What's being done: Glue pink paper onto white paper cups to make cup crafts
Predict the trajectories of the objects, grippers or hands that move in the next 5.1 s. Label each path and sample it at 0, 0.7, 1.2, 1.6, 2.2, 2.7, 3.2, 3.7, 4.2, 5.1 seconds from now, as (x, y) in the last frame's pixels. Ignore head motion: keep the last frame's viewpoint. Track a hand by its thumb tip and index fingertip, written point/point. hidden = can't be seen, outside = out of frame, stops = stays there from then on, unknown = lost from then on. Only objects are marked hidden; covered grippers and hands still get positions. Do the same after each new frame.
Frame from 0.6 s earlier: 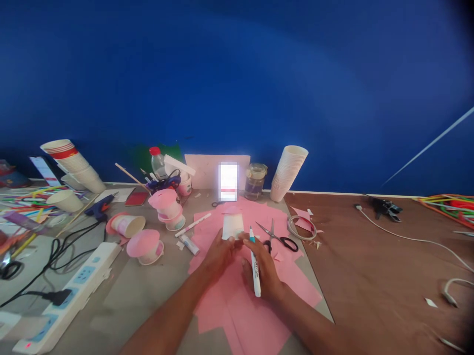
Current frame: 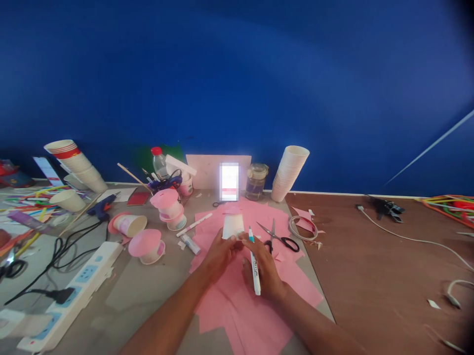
white marker with teal tip: (254, 263) (254, 264) (254, 263) (254, 262) (255, 259) (256, 260) (262, 267) (262, 263) stops
right hand: (246, 260)/(243, 241) (246, 259)/(242, 241) (247, 258)/(242, 241) (246, 257)/(242, 241) (247, 254)/(244, 237) (248, 255)/(243, 238) (252, 267)/(248, 242) (253, 253)/(252, 240) stops

